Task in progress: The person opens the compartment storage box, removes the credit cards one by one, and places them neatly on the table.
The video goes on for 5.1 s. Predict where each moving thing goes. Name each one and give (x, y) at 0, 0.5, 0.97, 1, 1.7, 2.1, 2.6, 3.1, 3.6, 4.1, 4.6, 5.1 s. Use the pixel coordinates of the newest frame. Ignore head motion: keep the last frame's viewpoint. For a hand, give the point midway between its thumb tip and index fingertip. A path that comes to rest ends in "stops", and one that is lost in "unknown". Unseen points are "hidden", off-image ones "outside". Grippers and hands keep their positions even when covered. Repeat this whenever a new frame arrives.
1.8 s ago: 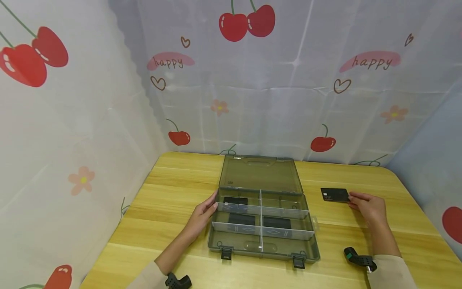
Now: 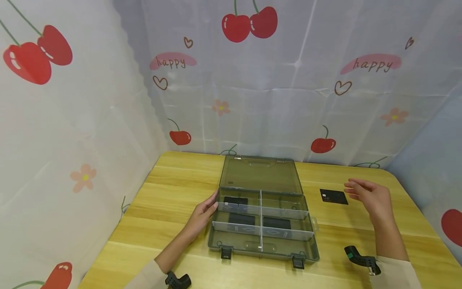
right hand: (353, 180) (349, 179) (342, 179) (341, 179) (324, 189) (318, 197) (307, 211) (301, 215) (297, 218) (292, 216) stops

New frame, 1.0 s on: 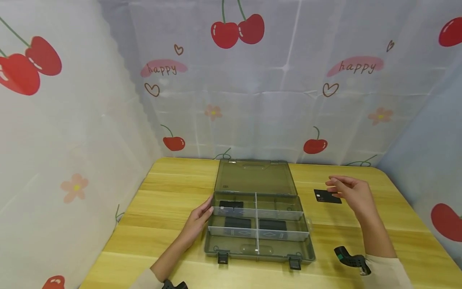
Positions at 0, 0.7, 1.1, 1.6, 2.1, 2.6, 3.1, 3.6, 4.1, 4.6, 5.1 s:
right hand: (333, 177) (317, 188) (311, 197) (301, 210) (297, 215) (292, 219) (288, 217) (287, 215) (285, 215) (285, 221) (287, 222)

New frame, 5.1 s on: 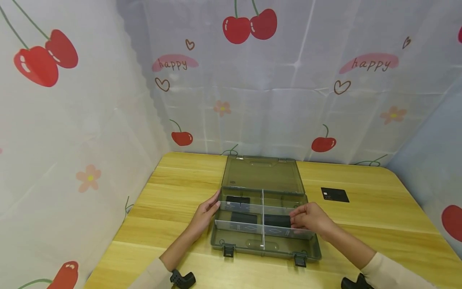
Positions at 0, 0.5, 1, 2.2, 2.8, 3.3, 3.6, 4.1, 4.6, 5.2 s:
black credit card: (278, 222) (278, 220) (281, 218) (297, 207) (311, 196) (325, 189) (329, 189) (335, 189) (338, 191) (341, 195)
right hand: (294, 219) (293, 219) (295, 213) (311, 201) (325, 192) (339, 187) (344, 187) (350, 187) (352, 189) (355, 191)

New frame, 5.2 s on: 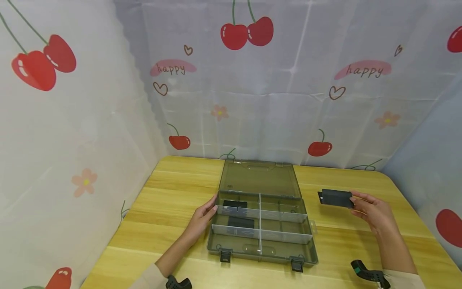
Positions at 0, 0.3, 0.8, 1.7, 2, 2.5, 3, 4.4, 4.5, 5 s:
black credit card: (337, 198) (337, 201) (338, 206) (339, 212) (339, 212) (338, 212) (338, 212) (332, 212) stops
right hand: (350, 194) (351, 199) (351, 203) (351, 208) (351, 209) (351, 210) (353, 210) (356, 205) (356, 203) (347, 204)

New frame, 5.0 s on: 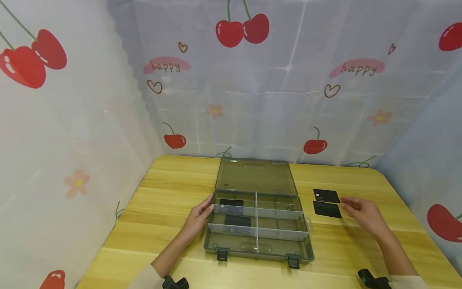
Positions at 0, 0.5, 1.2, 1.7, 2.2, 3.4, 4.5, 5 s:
right hand: (342, 201) (336, 213) (337, 221) (338, 219) (334, 208) (268, 191) (243, 192) (243, 193)

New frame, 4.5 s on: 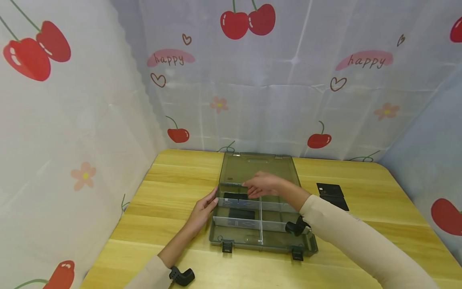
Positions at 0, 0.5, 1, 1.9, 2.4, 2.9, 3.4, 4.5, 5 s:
black credit card: (235, 199) (235, 199) (232, 198) (231, 196) (230, 195) (228, 193) (228, 192) (229, 193) (231, 189)

